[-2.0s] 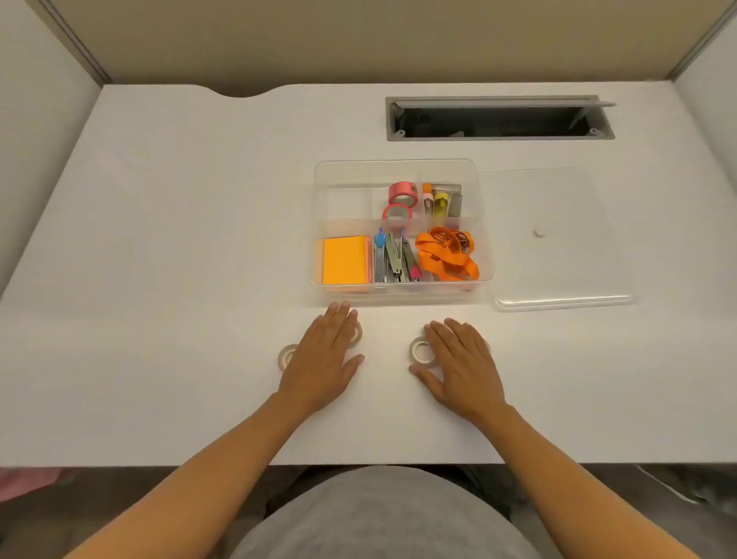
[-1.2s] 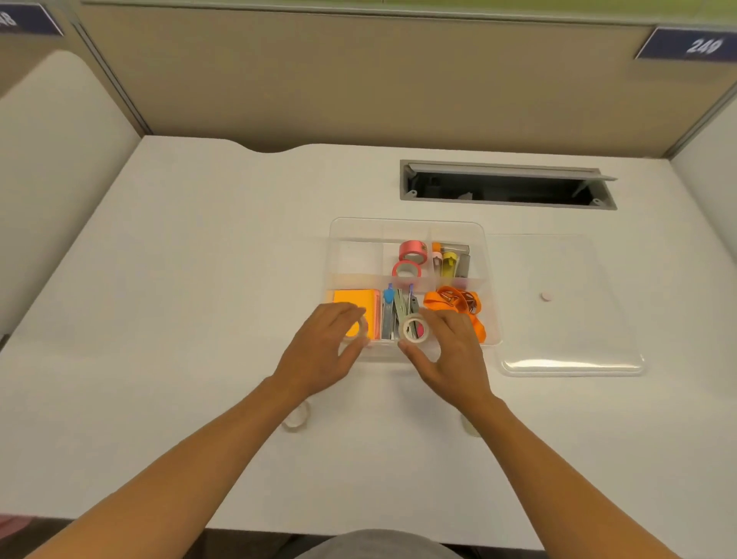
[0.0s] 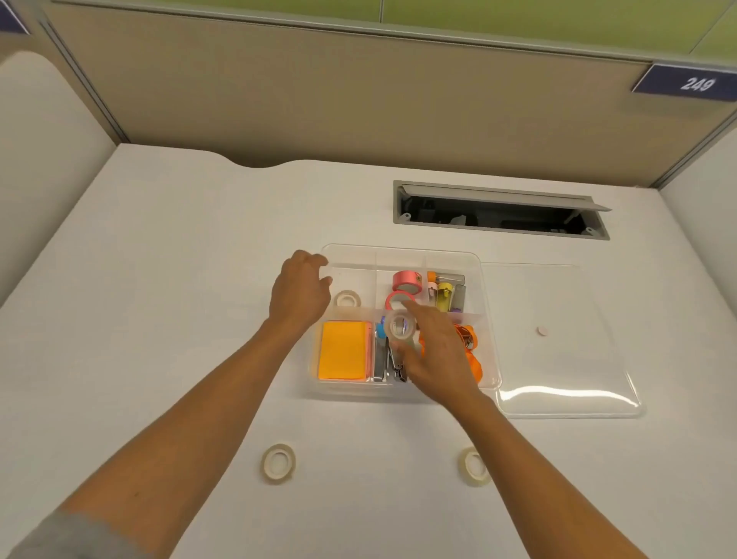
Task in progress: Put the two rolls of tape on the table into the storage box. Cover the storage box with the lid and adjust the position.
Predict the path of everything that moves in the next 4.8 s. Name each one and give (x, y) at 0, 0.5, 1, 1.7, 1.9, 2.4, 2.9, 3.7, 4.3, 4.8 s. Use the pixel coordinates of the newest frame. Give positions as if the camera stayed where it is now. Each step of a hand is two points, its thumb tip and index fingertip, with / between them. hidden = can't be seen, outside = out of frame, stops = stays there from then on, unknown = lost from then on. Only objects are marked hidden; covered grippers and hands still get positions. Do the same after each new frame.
small clear tape roll: (401, 325) (348, 289) (343, 300) (345, 294) stops
small clear tape roll: (278, 463) (278, 463) (278, 463) (278, 463) (278, 463) (278, 463) (281, 464) (310, 407) (351, 269) (355, 272)
small clear tape roll: (474, 466) (474, 466) (474, 466) (474, 466) (474, 466) (474, 466) (476, 465) (410, 414) (405, 352) (402, 352)
left hand: (330, 275)/(323, 259) (317, 310)/(314, 296) (317, 310)/(315, 298) (317, 310)/(315, 297) (319, 309)/(315, 299) (324, 312)/(310, 297) (297, 459)/(287, 443) (312, 432)/(312, 415) (348, 276)/(345, 266) (349, 276)/(343, 273)
right hand: (393, 341)/(400, 307) (365, 301)/(352, 291) (359, 302)/(345, 299) (356, 300)/(351, 293) (362, 297)/(345, 286) (439, 394)/(438, 381) (462, 489)/(478, 472) (410, 437)/(410, 420) (407, 371)/(406, 354) (404, 373)/(404, 356)

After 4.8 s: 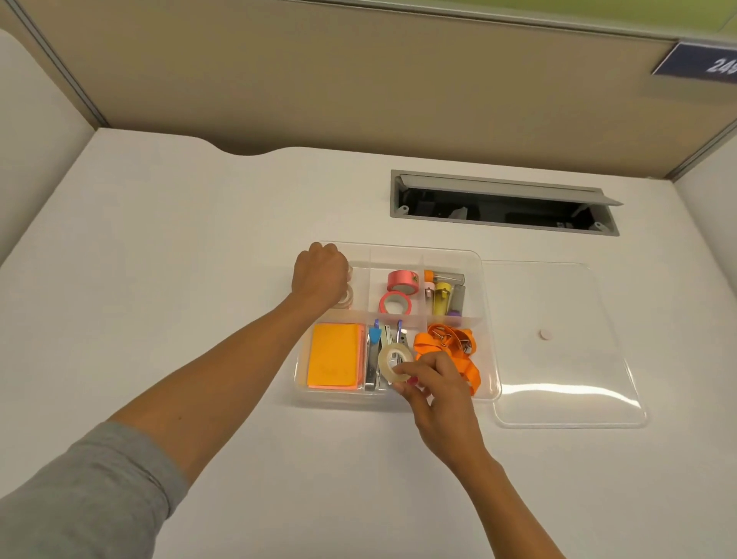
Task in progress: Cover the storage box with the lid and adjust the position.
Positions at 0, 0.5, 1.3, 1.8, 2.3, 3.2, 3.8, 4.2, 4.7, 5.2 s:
small clear tape roll: (395, 362) (391, 356) (391, 351) (356, 273) (348, 275) stops
left hand: (341, 276)/(334, 273) (340, 279)/(339, 275) (344, 272)/(341, 266) (306, 273)/(299, 262) (311, 275)/(304, 263) (310, 276)/(304, 263) (311, 276)/(304, 263) (312, 276)/(303, 263) (306, 290)/(296, 281) (303, 343)/(297, 332)
right hand: (396, 384)/(396, 366) (392, 379)/(391, 360) (395, 375)/(392, 357) (365, 287)/(359, 277) (357, 280)/(353, 274) (353, 275)/(350, 272) (348, 278)/(345, 269) (425, 293)/(424, 288) (555, 426)/(553, 430) (559, 436)/(546, 436)

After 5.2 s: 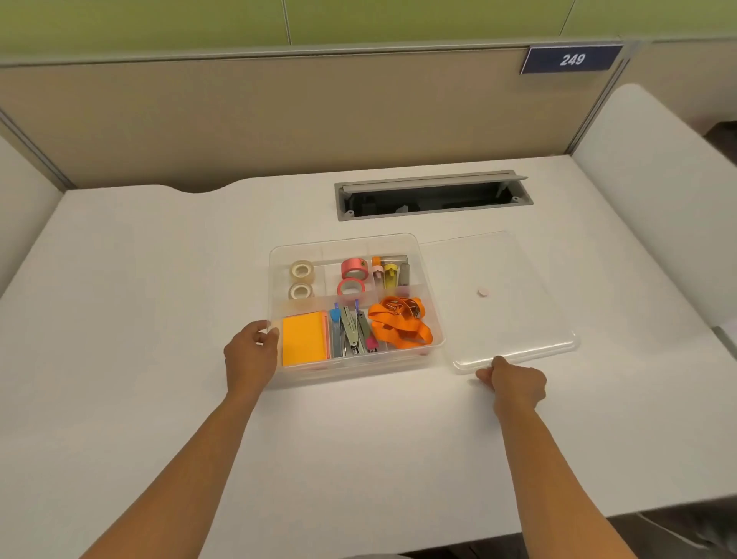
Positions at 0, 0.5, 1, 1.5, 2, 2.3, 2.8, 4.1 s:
clear plastic box lid: (495, 299) (507, 291) (436, 181) (335, 316) (345, 312) (357, 301) (354, 300) (356, 306)
left hand: (272, 328)/(266, 322) (273, 325)/(265, 321) (236, 285)/(241, 286) (226, 308)/(243, 311) (258, 325)/(253, 314) (276, 309)/(274, 311) (269, 308)/(268, 308) (299, 271)/(276, 253)
right hand: (501, 364)/(492, 367) (501, 340)/(516, 331) (501, 268)/(500, 273) (423, 300)/(415, 289) (440, 298)/(437, 272) (418, 300)/(431, 276) (418, 299)/(418, 284) (398, 269)/(413, 249)

